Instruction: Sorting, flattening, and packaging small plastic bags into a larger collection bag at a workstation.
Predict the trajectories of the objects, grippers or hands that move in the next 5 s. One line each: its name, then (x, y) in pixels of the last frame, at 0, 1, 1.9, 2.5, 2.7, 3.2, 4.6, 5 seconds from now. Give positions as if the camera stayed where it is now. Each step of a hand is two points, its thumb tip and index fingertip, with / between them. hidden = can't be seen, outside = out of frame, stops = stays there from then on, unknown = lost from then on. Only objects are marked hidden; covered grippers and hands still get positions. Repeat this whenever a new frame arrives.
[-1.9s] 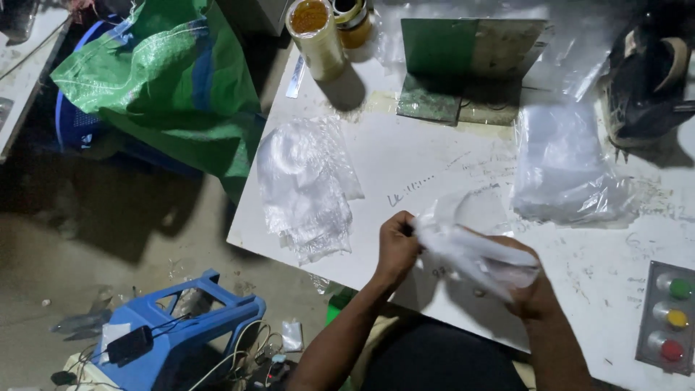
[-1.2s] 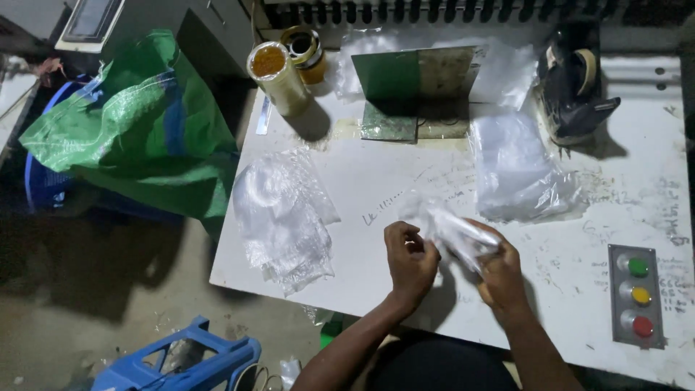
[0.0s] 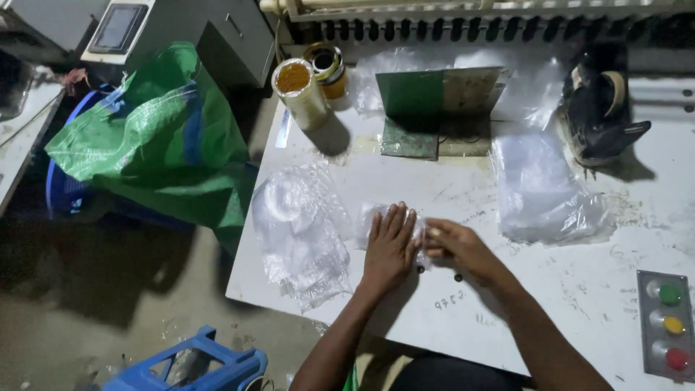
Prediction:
folded packet of clear plastic bags: (391, 228) (392, 202) stops
bundle of clear plastic bags: (543, 188) (512, 263) (495, 249) (489, 266) (483, 270) (522, 276) (522, 291) (514, 272)
single clear wrapper bag: hidden hidden hidden hidden hidden (315, 221) (500, 285) (508, 265)
left hand: (417, 238)/(413, 210) (525, 240)/(492, 241) (476, 236)/(465, 214) (481, 265)/(479, 261) (397, 248)/(389, 230) (348, 240)/(349, 241) (486, 282)/(473, 279) (487, 278)/(511, 259)
right hand: (437, 229)/(427, 218) (516, 237)/(511, 239) (485, 281)/(487, 250) (485, 277)/(488, 255) (483, 276)/(486, 257) (532, 281)/(539, 268) (530, 306)/(531, 278) (529, 297)/(520, 264)

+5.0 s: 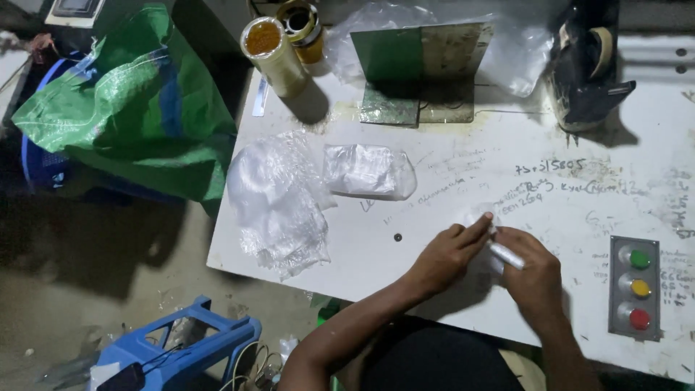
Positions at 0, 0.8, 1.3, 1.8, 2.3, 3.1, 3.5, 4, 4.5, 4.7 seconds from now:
bundle of clear plastic bags: (491, 241) (466, 219) (482, 236) (464, 236) (469, 268) (460, 293) (446, 246) (448, 214) (474, 230) (475, 243)
single clear wrapper bag: (483, 234) (463, 215) (482, 236) (467, 236) (469, 265) (460, 293) (446, 246) (448, 214) (474, 230) (475, 243)
left hand: (463, 246)/(486, 227) (487, 279)/(496, 270) (485, 239)/(484, 205) (487, 273)/(491, 264) (449, 247)/(449, 230) (463, 280)/(457, 261) (439, 241)/(433, 242) (446, 233)/(447, 225) (469, 231)/(468, 229) (451, 221)/(445, 205)
right hand: (501, 265)/(495, 232) (503, 247)/(498, 237) (513, 209)/(511, 186) (541, 217)/(532, 192) (502, 261)/(503, 247) (471, 275)/(478, 282) (589, 153)/(585, 151) (624, 102)/(620, 126) (471, 232)/(474, 229) (482, 229)/(483, 229)

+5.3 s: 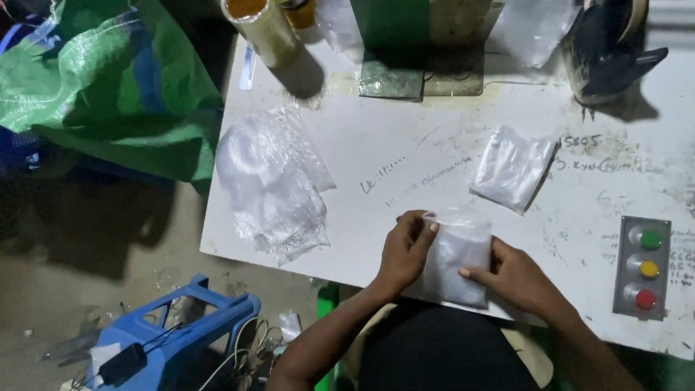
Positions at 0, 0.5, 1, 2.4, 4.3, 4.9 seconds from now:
folded packet of clear plastic bags: (456, 258) (464, 281) (458, 286) (506, 195) (391, 128) (391, 128)
bundle of clear plastic bags: (513, 168) (513, 168) (513, 168) (526, 156) hidden hidden
single clear wrapper bag: (513, 168) (513, 168) (513, 168) (526, 156) hidden hidden
left hand: (437, 229)/(430, 218) (453, 257)/(449, 248) (455, 267)/(447, 262) (496, 184)/(480, 175) unknown
right hand: (463, 270)/(472, 247) (470, 260)/(468, 244) (495, 250)/(493, 247) (513, 202)/(525, 194) (483, 169)/(480, 163) (591, 81)/(579, 78)

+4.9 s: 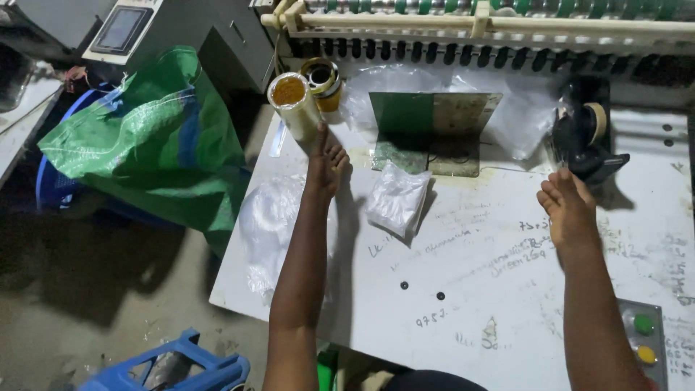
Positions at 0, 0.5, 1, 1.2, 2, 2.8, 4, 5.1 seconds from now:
bundle of clear plastic bags: (375, 87) (374, 73) (347, 73) (341, 110) (475, 299) (473, 283) (458, 308) (499, 317)
stack of clear plastic bags: (521, 117) (515, 109) (527, 135) (517, 168) (531, 201) stops
left hand: (323, 126)/(328, 140) (350, 57)/(372, 82) (359, 91)/(349, 99) (351, 138)/(337, 140) (486, 296)/(469, 280) (450, 286)/(436, 256) (389, 277)/(376, 252) (429, 288)/(450, 290)
right hand: (565, 174)/(558, 169) (522, 84)/(540, 94) (535, 148)/(544, 139) (512, 218)/(502, 184) (482, 283)/(480, 283) (460, 342)/(485, 294) (467, 309)/(473, 284) (511, 349)/(506, 312)

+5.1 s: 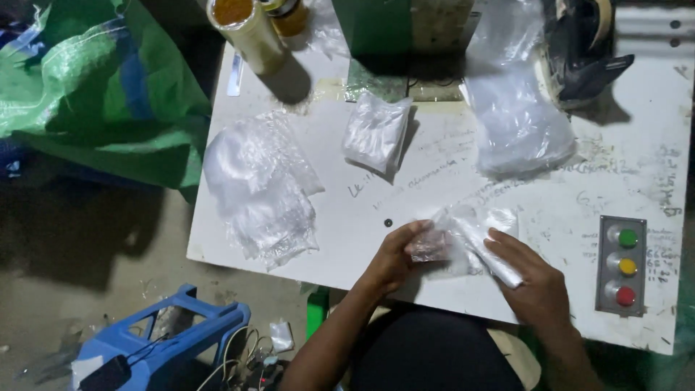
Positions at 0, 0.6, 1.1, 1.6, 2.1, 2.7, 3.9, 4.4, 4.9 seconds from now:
bundle of clear plastic bags: (485, 245) (505, 245) (459, 245) (450, 209) (432, 211) (434, 219) (440, 285) (431, 266) (422, 218)
single clear wrapper bag: (447, 239) (450, 228) (446, 237) (445, 203) (432, 211) (434, 219) (440, 285) (431, 266) (422, 218)
left hand: (414, 224)/(436, 224) (420, 228)/(408, 234) (442, 238)/(445, 217) (477, 228)/(478, 223) (465, 269)/(468, 262) (461, 235)/(453, 192) (439, 264)/(429, 254) (426, 245)/(418, 246) (423, 224)/(420, 216)
right hand: (497, 276)/(493, 240) (510, 265)/(503, 239) (481, 260)/(465, 244) (481, 234)/(472, 223) (460, 239)/(450, 236) (506, 220)/(493, 202) (451, 255)/(452, 253) (516, 206)/(507, 204) (627, 58)/(627, 60)

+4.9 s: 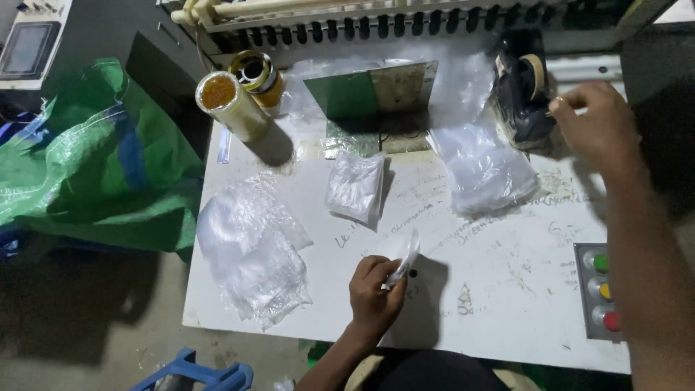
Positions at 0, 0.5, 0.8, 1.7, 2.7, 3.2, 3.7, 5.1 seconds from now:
bundle of clear plastic bags: (404, 261) (430, 253) (430, 248) (347, 244) (343, 248) stops
stack of clear plastic bags: (483, 166) (483, 166) (483, 166) (472, 176) (454, 249) (447, 248) (437, 274) (490, 279)
single clear wrapper bag: (404, 261) (430, 253) (430, 248) (347, 244) (343, 248) stops
left hand: (402, 270)/(398, 262) (434, 270)/(436, 265) (442, 266)/(442, 274) (343, 254)/(333, 241) (441, 276)/(442, 272) (418, 247)/(400, 226) (419, 271)/(415, 256) (448, 256)/(436, 247)
right hand: (555, 106)/(557, 106) (559, 131)/(560, 140) (475, 233)/(480, 245) (468, 179)/(498, 154) (468, 290)/(460, 271) (452, 271)/(457, 251) (436, 285)/(434, 268) (517, 302)/(491, 268)

